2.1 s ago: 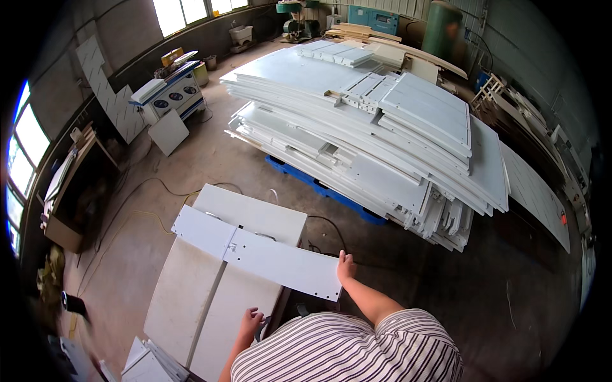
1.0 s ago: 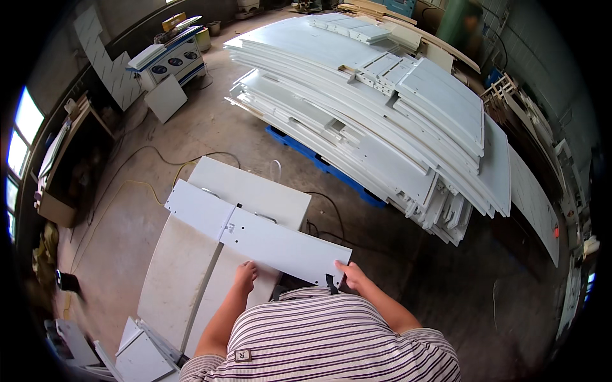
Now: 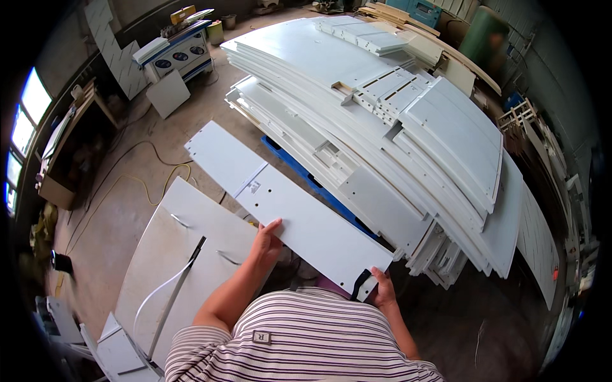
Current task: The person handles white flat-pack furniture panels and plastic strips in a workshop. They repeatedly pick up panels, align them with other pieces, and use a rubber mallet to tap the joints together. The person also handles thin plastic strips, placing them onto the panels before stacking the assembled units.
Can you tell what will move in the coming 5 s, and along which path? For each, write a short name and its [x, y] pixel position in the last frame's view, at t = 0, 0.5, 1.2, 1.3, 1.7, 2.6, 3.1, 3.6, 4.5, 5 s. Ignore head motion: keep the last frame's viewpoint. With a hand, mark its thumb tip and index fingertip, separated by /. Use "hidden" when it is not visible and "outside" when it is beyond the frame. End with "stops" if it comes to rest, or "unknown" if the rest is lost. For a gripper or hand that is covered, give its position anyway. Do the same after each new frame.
long narrow white panel: [282, 205] [317, 171] [287, 128] [287, 126] [279, 119] [275, 114] [264, 104] [259, 98] stops
left hand: [279, 221]/[274, 215] [303, 177]/[301, 176] [288, 137]/[284, 137] [286, 133]/[282, 134] [281, 129]/[272, 128] [294, 130]/[286, 134] [278, 121]/[274, 124] [265, 107]/[257, 111] [268, 103]/[261, 102] [287, 129]/[279, 129]
right hand: [373, 271]/[372, 259] [385, 214]/[380, 211] [334, 172]/[328, 183] [332, 170]/[327, 181] [323, 161]/[324, 165] [320, 152]/[324, 158] [335, 88]/[332, 83] [339, 83]/[343, 80] [347, 90]/[345, 83] [339, 87]/[340, 82]

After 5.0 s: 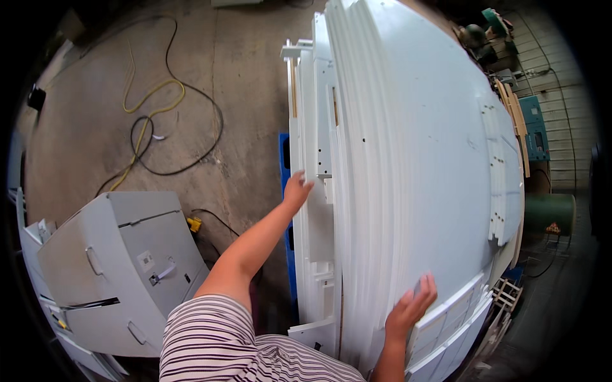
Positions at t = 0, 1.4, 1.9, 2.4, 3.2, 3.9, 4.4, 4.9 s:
wide white panel with drilled holes: hidden [86, 354] [86, 354] [86, 354] [86, 355] [84, 367] stops
left hand: [311, 186]/[302, 173] outside outside outside [120, 374]/[123, 372] outside outside/[107, 379] [105, 379]/[105, 376]
right hand: [411, 292]/[423, 278] [153, 365]/[153, 362] [109, 365]/[109, 361] [102, 354]/[102, 351] [95, 350]/[93, 345] [66, 324]/[60, 320] unknown

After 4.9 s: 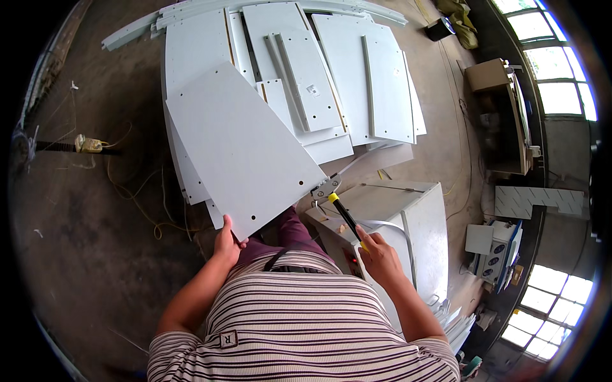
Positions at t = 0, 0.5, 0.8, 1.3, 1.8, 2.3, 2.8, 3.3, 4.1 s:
wide white panel with drilled holes: [241, 150] [234, 154] [233, 154] [231, 151] [233, 146] [234, 141] [234, 139] [237, 140] [228, 148]
yellow and black scraper: [346, 216] [339, 219] [333, 208] [311, 172] [282, 131] [256, 95] [240, 75] [274, 103] [288, 114]
left hand: [224, 215]/[241, 223] [221, 213]/[237, 221] [221, 212]/[237, 220] [222, 217]/[237, 225] [224, 221]/[240, 228] [224, 225]/[243, 231] [224, 227]/[242, 233] [223, 229]/[243, 237] [210, 220]/[220, 218]
right hand: [363, 251]/[360, 228] [356, 252]/[353, 230] [350, 243]/[348, 219] [334, 202]/[325, 182] [304, 156]/[296, 138] [269, 107]/[266, 103] [249, 84]/[246, 77] [271, 120]/[281, 119] [285, 139]/[291, 133]

